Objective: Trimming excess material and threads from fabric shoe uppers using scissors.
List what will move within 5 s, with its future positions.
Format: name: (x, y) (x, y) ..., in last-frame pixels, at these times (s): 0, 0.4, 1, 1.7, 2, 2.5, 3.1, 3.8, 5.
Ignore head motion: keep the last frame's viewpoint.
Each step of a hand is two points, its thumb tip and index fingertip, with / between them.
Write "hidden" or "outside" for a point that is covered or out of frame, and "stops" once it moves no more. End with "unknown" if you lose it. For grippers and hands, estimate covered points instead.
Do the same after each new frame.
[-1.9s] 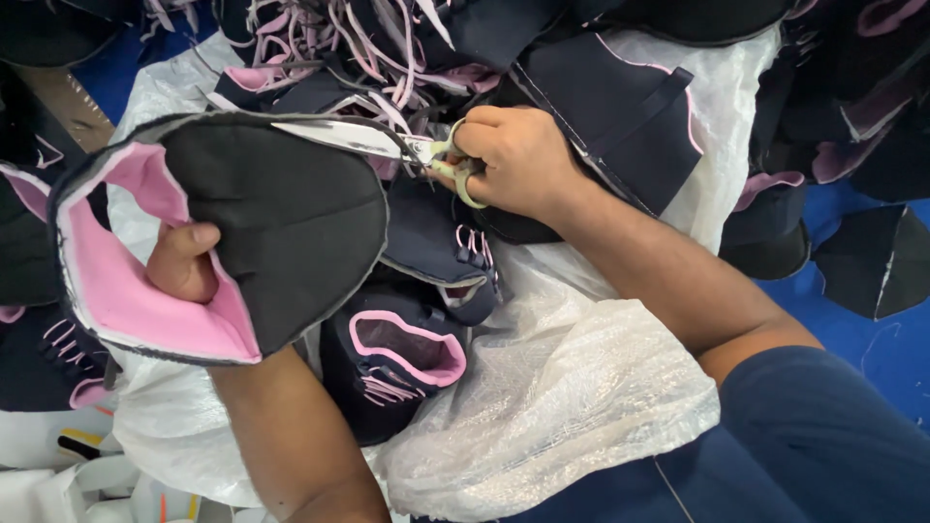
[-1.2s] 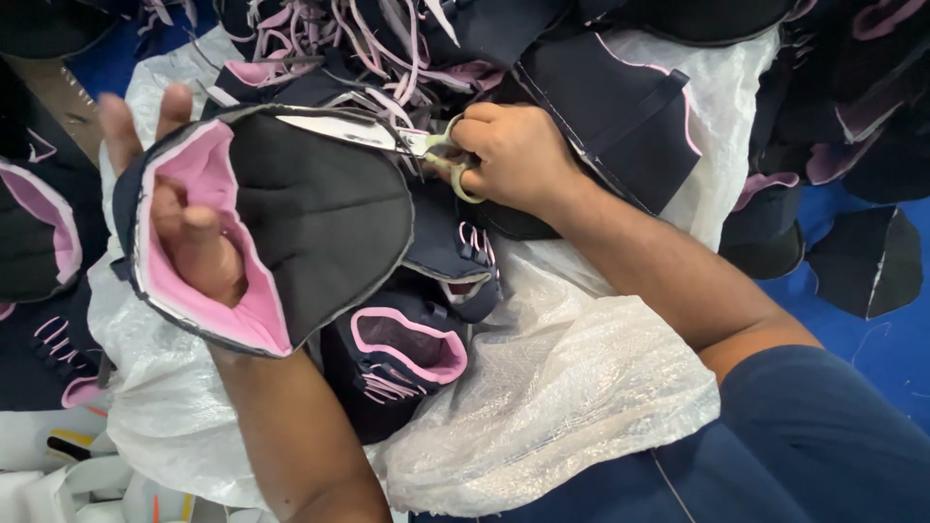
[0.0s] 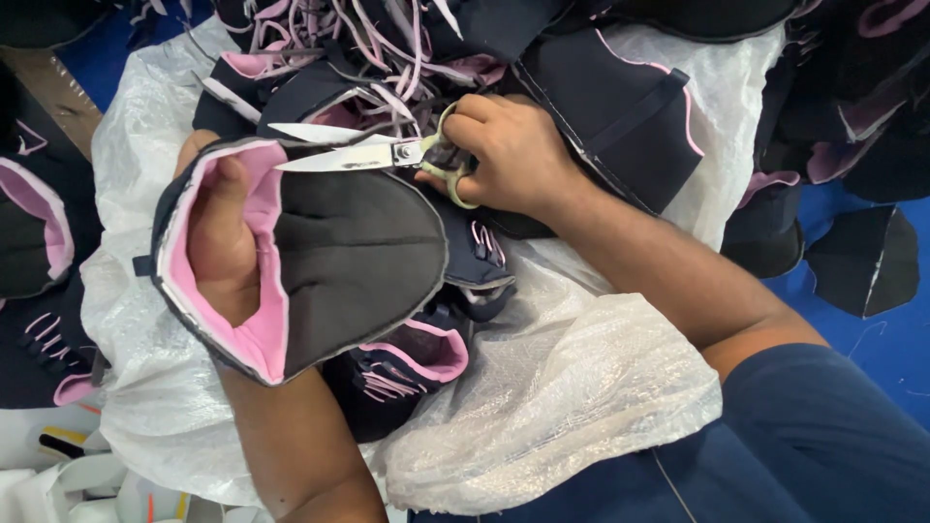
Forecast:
scissors with pale yellow handles: (403, 151) (402, 152) (406, 146) (403, 143) (402, 161) (403, 163) (493, 77) outside (441, 115)
navy shoe upper with pink lining: (295, 259) (295, 255) (297, 254) (49, 220) (23, 197) (6, 151) (317, 163) (375, 63) (320, 86)
left hand: (229, 164)/(242, 169) (235, 157)/(250, 169) (231, 161)/(250, 173) (144, 177)/(162, 165) (134, 163)/(169, 143) (116, 157)/(144, 123) (263, 160)/(279, 163) (196, 162)/(262, 171) (337, 148)/(251, 105)
right hand: (424, 177)/(456, 141) (448, 173)/(453, 153) (423, 187)/(460, 167) (417, 191)/(453, 163) (421, 197)/(455, 168) (423, 198)/(454, 168) (439, 179)/(442, 94) (477, 81)/(445, 86) (426, 163)/(434, 141)

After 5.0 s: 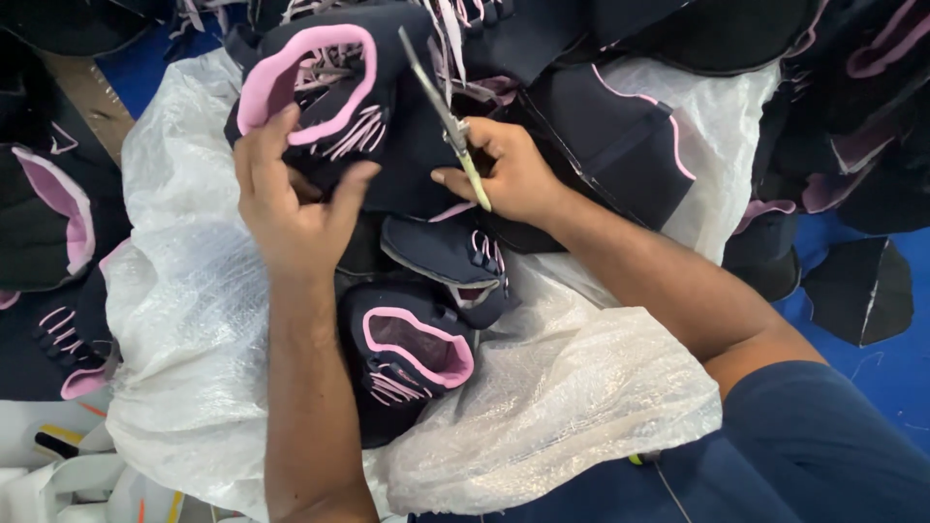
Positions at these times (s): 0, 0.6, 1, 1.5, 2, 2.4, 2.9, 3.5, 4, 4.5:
scissors with pale yellow handles: (455, 134) (436, 155) (438, 144) (439, 156) (438, 156) (458, 102) (364, 206) (402, 188) (448, 179) (439, 176)
navy shoe upper with pink lining: (349, 102) (246, 106) (245, 113) (250, 114) (243, 109) (170, 97) hidden outside stops
left hand: (359, 159)/(285, 116) (266, 161)/(190, 158) (259, 174)/(192, 166) (276, 174)/(207, 165) (251, 164)/(193, 157) (167, 165)/(138, 155) (142, 313)/(224, 228) outside (80, 85)/(79, 77) outside
right hand: (439, 178)/(447, 157) (441, 229)/(441, 187) (441, 211)/(452, 176) (445, 233)/(451, 183) (437, 217)/(467, 199) (441, 168)/(462, 170) (366, 243)/(388, 225) (402, 242)/(425, 226) (448, 226)/(473, 208) (437, 218)/(464, 203)

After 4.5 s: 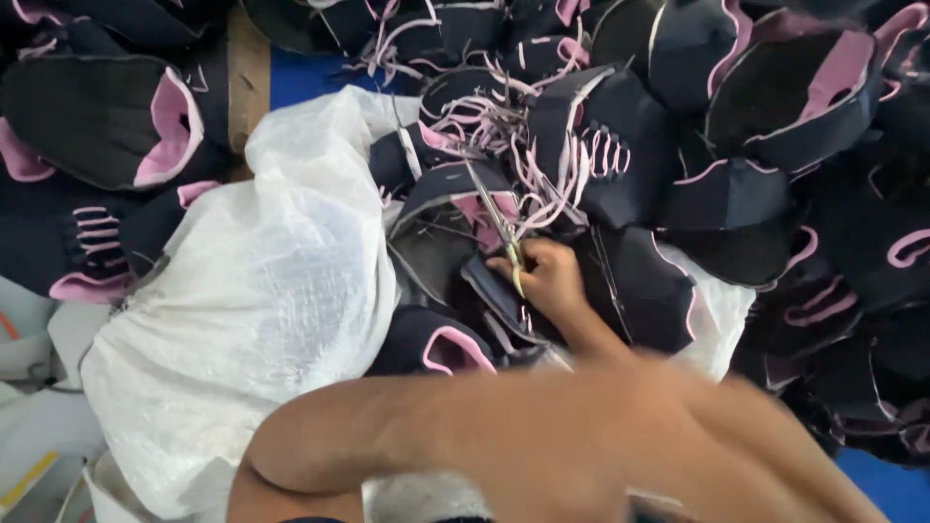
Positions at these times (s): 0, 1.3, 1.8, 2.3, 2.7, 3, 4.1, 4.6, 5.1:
scissors with pale yellow handles: (509, 240) (485, 223) (490, 227) (496, 231) (491, 236) (495, 239) (617, 213) (574, 206) (535, 225)
navy shoe upper with pink lining: (102, 123) (102, 123) (102, 123) (102, 123) (113, 108) (155, 86) (563, 212) (538, 280) (479, 228)
left hand: (673, 503)/(707, 493) (402, 333)/(418, 329) (614, 275)/(629, 273) (493, 204)/(513, 208) (201, 160)/(176, 143) (228, 149)/(209, 148) (457, 176)/(458, 160) (508, 240)/(515, 202) (486, 184)/(485, 147)
right hand: (492, 268)/(513, 269) (474, 256)/(500, 255) (480, 258)/(501, 254) (484, 265)/(507, 261) (484, 268)/(506, 267) (485, 268)/(505, 263) (569, 232)/(558, 223) (541, 243)/(533, 239) (509, 259)/(508, 256)

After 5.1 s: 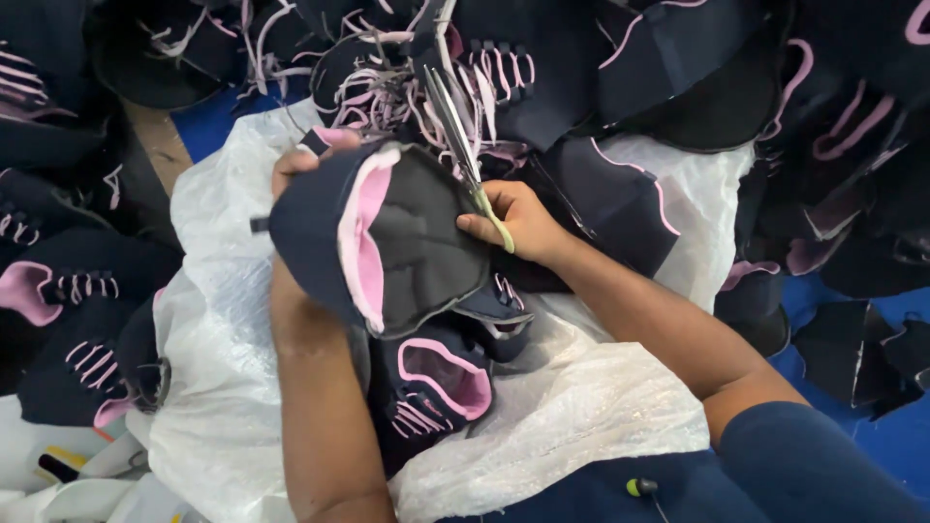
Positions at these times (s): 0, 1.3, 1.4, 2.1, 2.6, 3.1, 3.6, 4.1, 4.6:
scissors with pale yellow handles: (472, 177) (445, 204) (445, 204) (452, 215) (461, 220) (458, 210) (451, 213) (463, 212) (453, 216)
navy shoe upper with pink lining: (378, 240) (370, 249) (382, 240) (422, 264) (437, 270) (386, 272) (411, 280) (423, 281) (401, 277)
left hand: (359, 192)/(338, 153) (323, 185)/(335, 170) (347, 213)/(344, 168) (406, 243)/(411, 199) (415, 246)/(432, 198) (403, 198)/(420, 195) (395, 207)/(406, 190) (374, 189)/(387, 181) (357, 181)/(374, 184)
right hand: (460, 226)/(462, 222) (454, 235)/(481, 214) (456, 237)/(482, 211) (474, 244)/(480, 221) (465, 259)/(474, 233) (466, 251)/(484, 233) (459, 253)/(481, 230) (465, 254)/(489, 226) (460, 261)/(478, 233)

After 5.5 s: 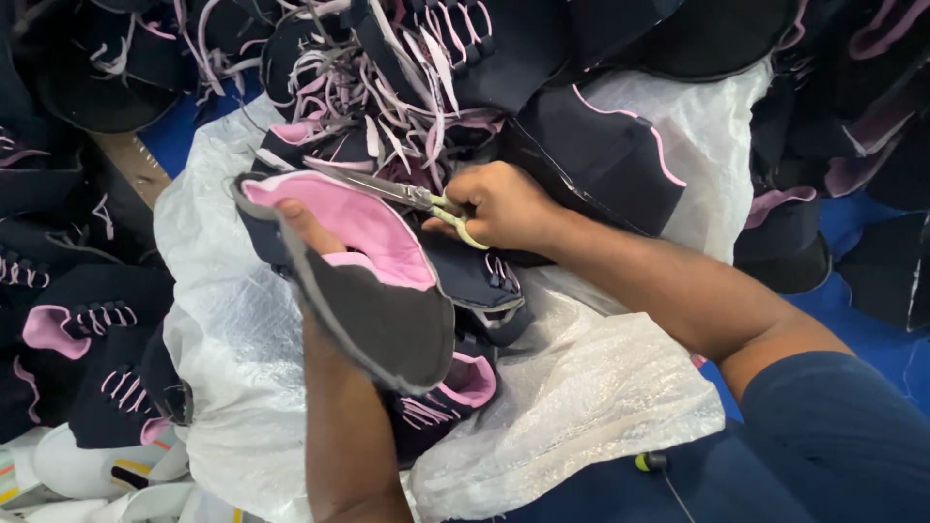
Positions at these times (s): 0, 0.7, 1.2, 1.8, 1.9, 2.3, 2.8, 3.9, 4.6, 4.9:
scissors with pale yellow handles: (416, 196) (416, 192) (418, 190) (418, 194) (417, 192) (419, 192) (418, 188) (414, 203) (426, 179) (420, 178)
navy shoe upper with pink lining: (363, 279) (334, 277) (342, 260) (345, 280) (361, 256) (326, 277) (298, 278) (180, 254) (231, 189) (226, 197)
left hand: (297, 201)/(319, 183) (274, 207)/(268, 205) (298, 195)/(268, 164) (337, 193)/(321, 157) (327, 196)/(310, 159) (316, 205)/(321, 182) (331, 197)/(317, 171) (265, 182)/(303, 151) (344, 193)/(375, 187) (330, 194)/(358, 176)
right hand: (431, 236)/(456, 210) (432, 230)/(460, 211) (431, 227)/(463, 206) (432, 238)/(461, 211) (433, 237)/(461, 212) (431, 239)/(451, 201) (430, 234)/(453, 205) (436, 265)/(454, 221) (427, 237)/(448, 209) (426, 230)/(453, 208)

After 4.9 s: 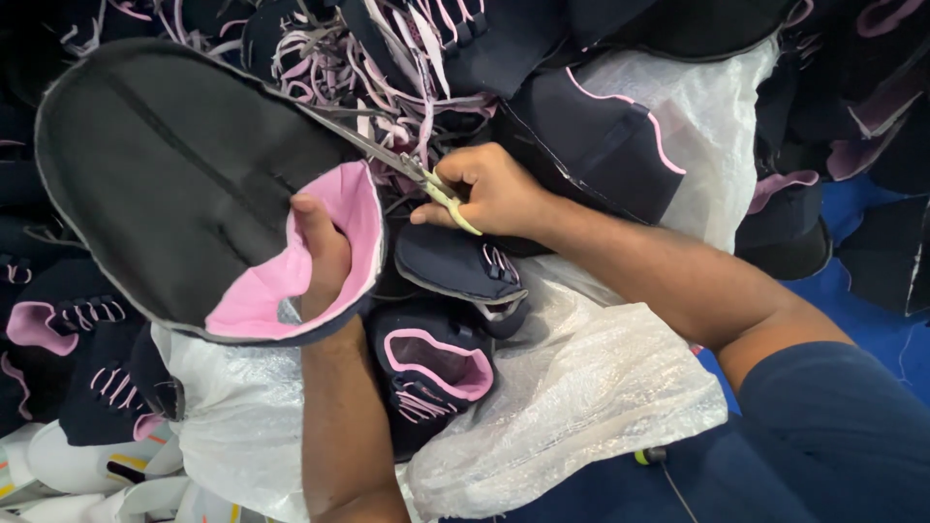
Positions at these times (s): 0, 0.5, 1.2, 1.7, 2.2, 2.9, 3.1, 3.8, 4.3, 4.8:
scissors with pale yellow handles: (413, 170) (421, 156) (428, 135) (415, 166) (432, 125) (434, 130) (434, 132) (427, 146) (435, 136) (414, 157)
navy shoe upper with pink lining: (211, 196) (282, 195) (300, 183) (227, 183) (338, 191) (240, 191) (254, 220) (242, 208) (208, 206) (230, 194)
left hand: (318, 190)/(348, 170) (352, 194)/(370, 156) (359, 187)/(343, 159) (317, 181)/(351, 172) (374, 193)/(340, 150) (325, 219)/(323, 192) (327, 249)/(309, 203) (329, 257)/(325, 253) (311, 226)/(314, 214) (311, 213)/(314, 198)
right hand: (419, 224)/(447, 200) (423, 205)/(447, 191) (423, 178)/(457, 169) (425, 219)/(456, 194) (429, 175)/(467, 156) (430, 179)/(474, 158) (430, 183)/(473, 152) (428, 191)/(464, 156) (427, 178)/(471, 165) (419, 216)/(457, 181)

